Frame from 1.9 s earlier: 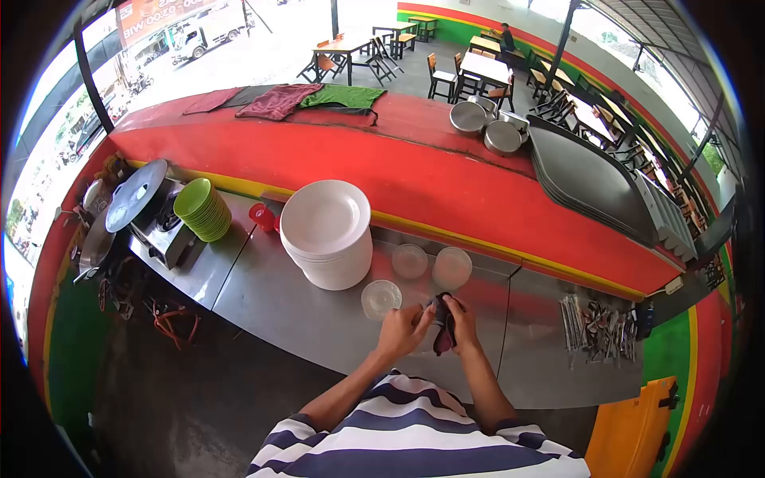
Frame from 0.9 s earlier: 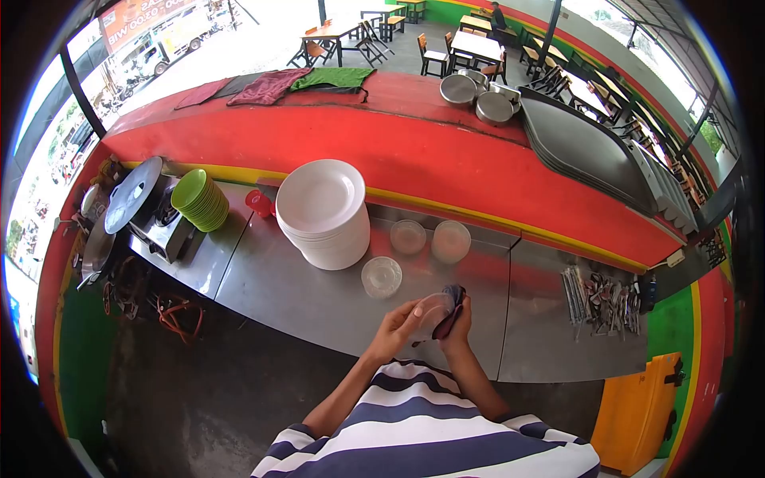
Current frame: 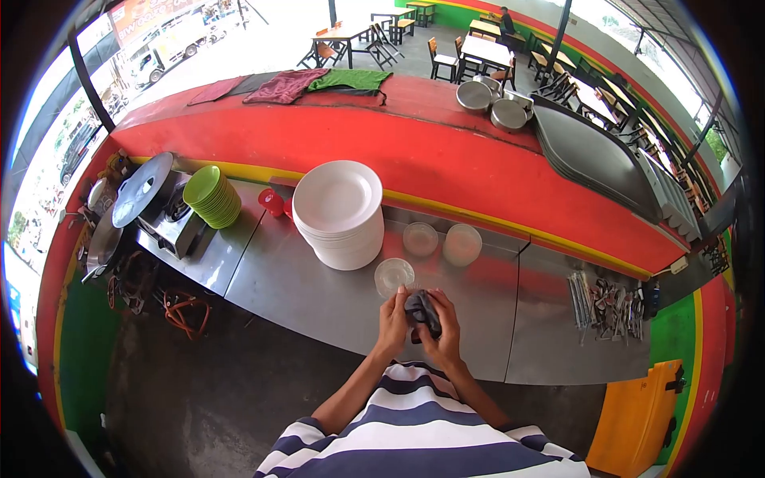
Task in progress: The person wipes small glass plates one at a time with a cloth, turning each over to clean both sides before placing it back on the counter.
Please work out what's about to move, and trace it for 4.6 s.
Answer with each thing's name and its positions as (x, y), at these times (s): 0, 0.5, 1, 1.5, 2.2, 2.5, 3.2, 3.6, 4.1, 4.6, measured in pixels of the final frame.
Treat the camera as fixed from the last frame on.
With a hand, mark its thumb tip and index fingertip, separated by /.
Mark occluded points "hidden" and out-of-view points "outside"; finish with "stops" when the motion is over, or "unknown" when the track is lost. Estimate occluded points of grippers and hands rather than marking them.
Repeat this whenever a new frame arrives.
pink and dark grey cloth: (422, 312) (432, 303) (414, 299) (431, 295) (461, 296) (465, 344) (447, 317) (423, 304) (415, 298) (448, 314)
small glass plate: (409, 315) (407, 312) (398, 327) (411, 324) (444, 328) (433, 334) (419, 314) (396, 294) (394, 281) (390, 277)
left hand: (398, 286)/(419, 295) (382, 291)/(411, 297) (376, 307)/(399, 318) (391, 304)/(414, 310) (436, 305)/(451, 314) (426, 320)/(429, 335) (403, 311)/(402, 309) (379, 284)/(380, 285) (378, 275)/(370, 267) (422, 263)/(419, 247)
right hand: (421, 322)/(430, 297) (426, 309)/(436, 289) (410, 299)/(415, 281) (429, 291)/(429, 279) (471, 279)/(461, 285) (456, 320)/(450, 336) (437, 307)/(442, 302) (413, 293)/(422, 288) (410, 284)/(421, 284) (454, 295)/(457, 300)

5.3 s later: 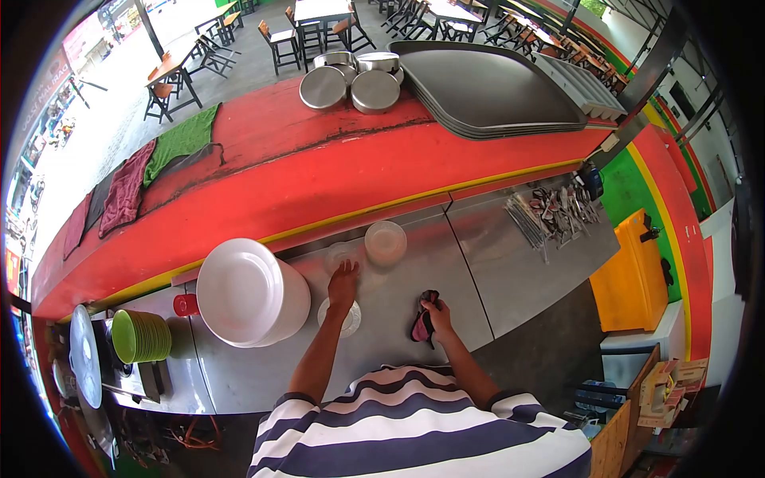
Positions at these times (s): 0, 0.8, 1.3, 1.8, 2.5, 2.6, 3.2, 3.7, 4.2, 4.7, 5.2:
pink and dark grey cloth: (424, 319) (404, 305) (442, 303) (459, 286) (379, 355) (363, 357) (360, 373) (358, 366) (406, 345) (391, 352) (383, 335)
small glass plate: (343, 258) (396, 307) (432, 298) (456, 311) hidden hidden hidden hidden (334, 355) (361, 354) (372, 349)
left hand: (353, 276)/(356, 263) (391, 308)/(400, 307) (412, 308)/(423, 298) (443, 318)/(449, 309) (351, 334)/(376, 313) (352, 342)/(373, 311) (337, 339)/(357, 306) (335, 344)/(353, 310) (294, 348)/(319, 325) (320, 332)/(352, 329) (348, 334)/(356, 356)
right hand: (422, 301)/(425, 301) (405, 313)/(404, 290) (453, 315)/(456, 292) (470, 282)/(466, 269) (392, 360)/(386, 349) (380, 361)/(374, 349) (353, 365)/(349, 363) (353, 355)/(349, 353) (406, 329)/(401, 317) (388, 348)/(393, 334) (392, 307)/(391, 328)

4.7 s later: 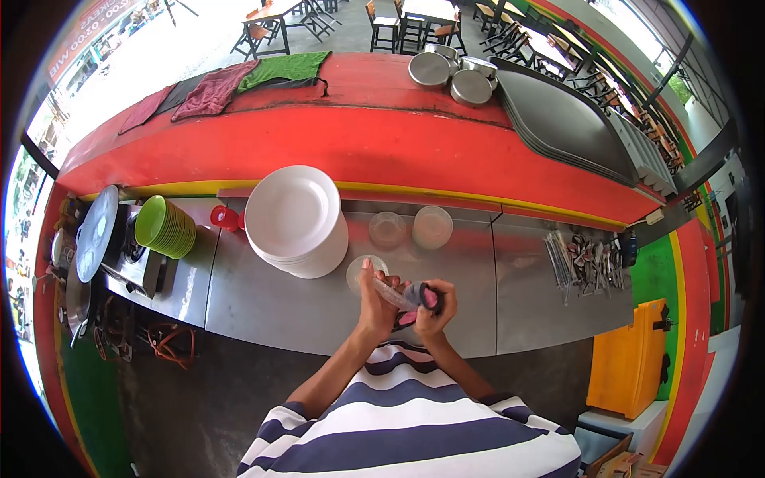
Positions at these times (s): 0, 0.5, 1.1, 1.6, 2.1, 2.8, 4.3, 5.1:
pink and dark grey cloth: (420, 300) (415, 287) (416, 302) (420, 282) (408, 312) (412, 316) (384, 303) (398, 296)
small glass plate: (391, 294) (401, 295) (401, 291) (404, 300) (379, 290) (369, 273) (351, 289) (348, 288)
left hand: (360, 264)/(388, 273) (386, 271)/(382, 299) (375, 273)/(396, 283) (400, 282)/(412, 289) (357, 279)/(372, 273) (373, 294)/(384, 273) (348, 289)/(332, 281) (386, 247)/(394, 229)
right hand: (419, 294)/(428, 284) (433, 263)/(423, 285) (436, 266)/(427, 289) (423, 279)/(425, 273) (414, 299)/(413, 295) (435, 298)/(427, 303) (369, 295)/(378, 280) (396, 287)/(406, 277)

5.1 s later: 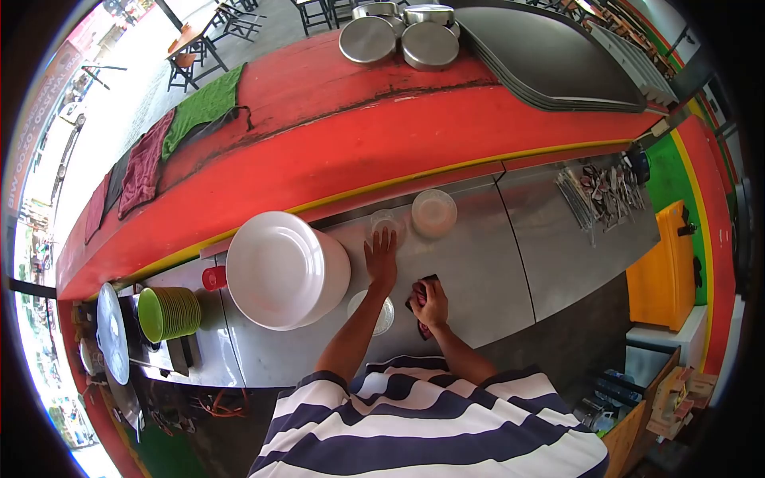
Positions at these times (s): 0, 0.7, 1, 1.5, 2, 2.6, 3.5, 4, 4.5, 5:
pink and dark grey cloth: (420, 304) (423, 300) (426, 315) (440, 328) (381, 345) (438, 326) (411, 341) (397, 333) (401, 369) (379, 363)
small glass plate: (386, 227) (385, 231) (397, 289) (388, 334) (385, 336) (382, 338) (393, 323) (395, 327) (398, 330) (375, 338)
left hand: (390, 251)/(392, 230) (378, 253)/(379, 244) (364, 285)/(379, 287) (349, 330)/(383, 315) (370, 327)/(387, 311) (335, 346)/(368, 321) (347, 337)/(379, 313) (357, 339)/(393, 315) (356, 333)/(386, 321) (342, 336)/(367, 310)
right hand: (415, 294)/(422, 281) (415, 293)/(423, 282) (415, 296)/(422, 285) (470, 322)/(451, 312) (368, 365)/(365, 337) (445, 301)/(436, 304) (414, 360)/(422, 336) (397, 356)/(392, 329) (405, 362)/(427, 324) (375, 382)/(376, 349)

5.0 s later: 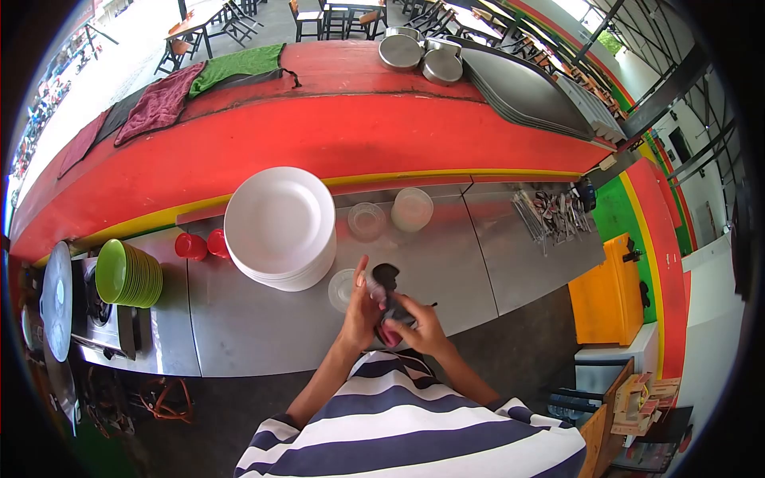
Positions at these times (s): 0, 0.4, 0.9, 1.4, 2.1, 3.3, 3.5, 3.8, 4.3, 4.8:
pink and dark grey cloth: (390, 304) (382, 282) (392, 292) (381, 303) (398, 324) (466, 295) (471, 307) (497, 305) (484, 311) (490, 301)
small glass plate: (377, 290) hidden hidden hidden (389, 302) (456, 289) (462, 302) (475, 303) (474, 322) (469, 318)
left hand: (355, 274)/(372, 261) (348, 296)/(366, 256) (349, 307)/(370, 265) (360, 313)/(380, 266) (355, 293)/(370, 304) (440, 292)/(445, 309) (451, 284)/(450, 310) (468, 297)/(468, 312) (471, 309)/(462, 327) (465, 329)/(464, 325)
right hand: (385, 324)/(387, 289) (363, 332)/(364, 290) (355, 336)/(358, 291) (354, 360)/(355, 308) (415, 312)/(409, 303) (486, 256)/(471, 272) (484, 269)/(472, 284) (487, 267)/(479, 280) (484, 273)/(472, 282) (497, 331)/(482, 316)

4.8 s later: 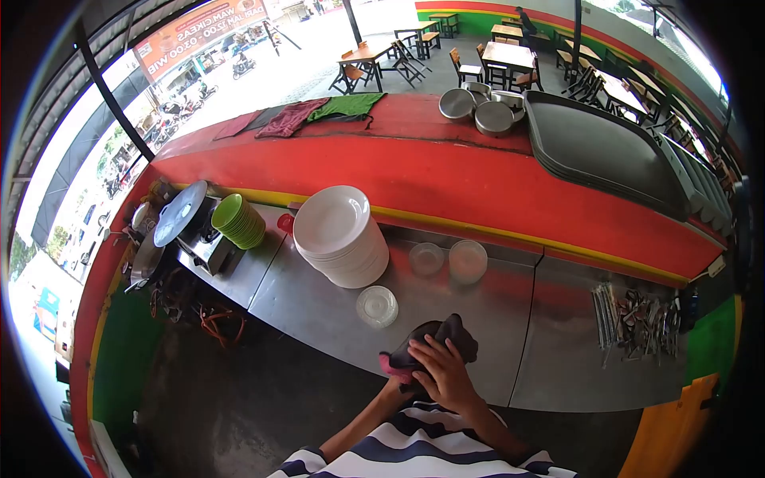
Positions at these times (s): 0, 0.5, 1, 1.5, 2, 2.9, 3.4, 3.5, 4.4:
pink and dark grey cloth: (430, 344) (442, 339) (447, 351) (464, 370) (445, 362) (397, 316) (399, 318) (405, 322) (441, 329)
small glass plate: (428, 363) (427, 357) (432, 359) (436, 361) (431, 366) (375, 302) stops
left hand: (422, 374)/(426, 371) (404, 345)/(423, 353) (419, 351)/(438, 351) (409, 349)/(434, 349) (418, 370)/(425, 366) (375, 330)/(384, 312) (377, 324)/(383, 308) (378, 323)/(383, 308) (426, 274)/(436, 263)
right hand: (418, 376)/(414, 353) (451, 354)/(453, 338) (431, 368)/(449, 341) (480, 358)/(470, 356) (447, 356)/(439, 356) (391, 306)/(394, 312) (401, 306)/(402, 312) (411, 307)/(411, 313) (438, 328)/(451, 327)

